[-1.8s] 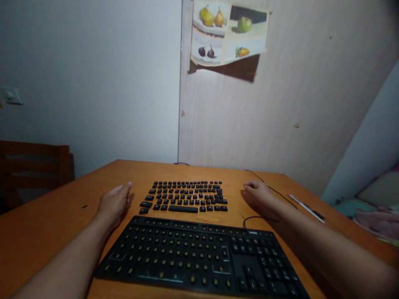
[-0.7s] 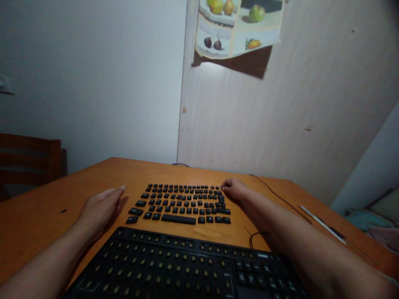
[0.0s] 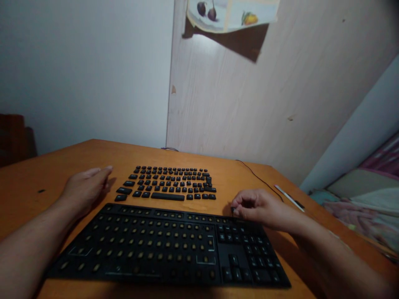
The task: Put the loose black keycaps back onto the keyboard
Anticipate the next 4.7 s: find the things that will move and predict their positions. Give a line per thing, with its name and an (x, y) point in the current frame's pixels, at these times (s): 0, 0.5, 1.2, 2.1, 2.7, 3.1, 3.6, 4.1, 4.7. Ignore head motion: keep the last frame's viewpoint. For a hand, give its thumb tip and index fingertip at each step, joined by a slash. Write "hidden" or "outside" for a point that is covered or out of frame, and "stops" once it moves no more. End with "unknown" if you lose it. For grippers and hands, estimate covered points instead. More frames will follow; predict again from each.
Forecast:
small black keycap: (235, 213) (232, 219) stops
right hand: (236, 213)/(236, 214) (237, 222)/(238, 224) (236, 223)/(236, 225) (239, 223)/(235, 225) (239, 223)/(233, 224) (237, 221)/(236, 225) (239, 222)/(235, 225) (236, 223)/(240, 230) (234, 221)/(239, 228)

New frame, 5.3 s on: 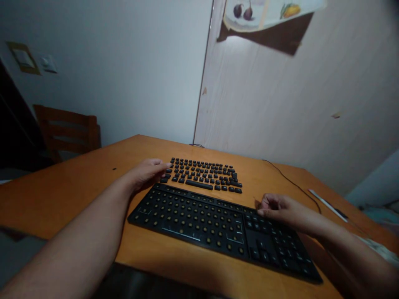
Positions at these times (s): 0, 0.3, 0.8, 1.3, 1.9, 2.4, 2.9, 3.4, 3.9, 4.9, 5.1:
black keyboard: (215, 226) (215, 226) (215, 226) (211, 221) (213, 221) (211, 215) (210, 210) (212, 211) (215, 213) stops
small black keycap: (259, 213) (258, 216) (259, 216) (259, 212) (256, 211) (249, 201) (248, 194) (250, 196) (252, 196) hidden hidden
left hand: (171, 166)/(163, 172) (173, 178)/(167, 180) (195, 192)/(196, 186) (206, 261)/(230, 206) (210, 256)/(224, 209) (208, 249)/(219, 205) (208, 240)/(219, 200) (211, 239)/(217, 197) (218, 219)/(219, 189) (200, 185)/(196, 188) (200, 186)/(197, 189)
right hand: (259, 212)/(268, 213) (258, 213)/(269, 213) (260, 213)/(269, 213) (260, 213)/(266, 212) (259, 214)/(263, 212) (251, 205)/(256, 207) (249, 195)/(252, 199) (251, 200)/(254, 198) (245, 174)/(247, 176) (229, 169)/(230, 170) (231, 168)/(233, 169)

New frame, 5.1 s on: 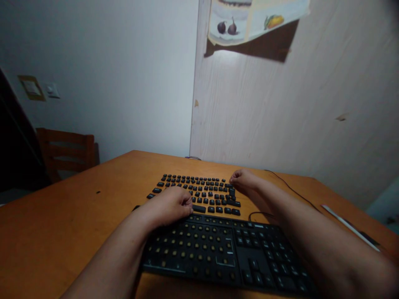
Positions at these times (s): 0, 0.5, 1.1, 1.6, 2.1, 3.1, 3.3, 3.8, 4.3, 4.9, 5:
small black keycap: (231, 182) (241, 213) (241, 221) (242, 221) (241, 222) (241, 223) (241, 224) stops
right hand: (230, 182)/(233, 184) (245, 216)/(246, 217) (246, 225)/(247, 225) (247, 224)/(249, 226) (247, 227)/(251, 228) (243, 225)/(250, 226) (243, 225)/(248, 224) stops

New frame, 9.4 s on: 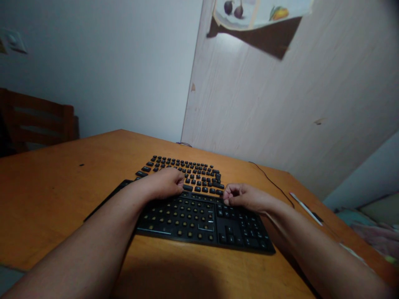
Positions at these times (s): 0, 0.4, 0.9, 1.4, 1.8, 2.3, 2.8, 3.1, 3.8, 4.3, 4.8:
small black keycap: (225, 202) (225, 202) (226, 202) (225, 203) (222, 196) (216, 195) (215, 194) (215, 193) (219, 191) (224, 198) (224, 200)
left hand: (180, 188)/(178, 191) (180, 188)/(179, 192) (181, 188)/(179, 191) (181, 188)/(179, 191) (206, 194)/(208, 193) (216, 196)/(215, 192) (214, 195)/(213, 190) (215, 195)/(213, 190) (211, 193)/(212, 186) (208, 187)/(207, 182) (211, 197)/(219, 199)
right hand: (226, 204)/(228, 201) (229, 205)/(229, 203) (231, 207)/(231, 203) (231, 207)/(231, 204) (225, 200)/(228, 198) (217, 199)/(222, 196) (217, 198)/(221, 195) (217, 198)/(220, 194) (224, 195)/(223, 195) (227, 202)/(229, 203) (228, 203)/(229, 203)

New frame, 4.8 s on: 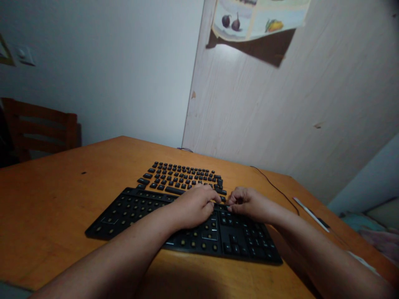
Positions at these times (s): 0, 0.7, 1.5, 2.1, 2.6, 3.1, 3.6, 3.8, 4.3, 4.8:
left hand: (214, 204)/(222, 206) (220, 213)/(228, 210) (217, 208)/(224, 204) (207, 199)/(204, 203) (206, 200)/(202, 206) stops
right hand: (231, 209)/(232, 210) (232, 208)/(231, 212) (242, 211)/(237, 214) (241, 215)/(237, 220) (241, 214)/(236, 219) (241, 190)/(237, 193) (225, 172)/(224, 174) (218, 172)/(218, 173) (212, 173)/(213, 171) (222, 178)/(224, 179)

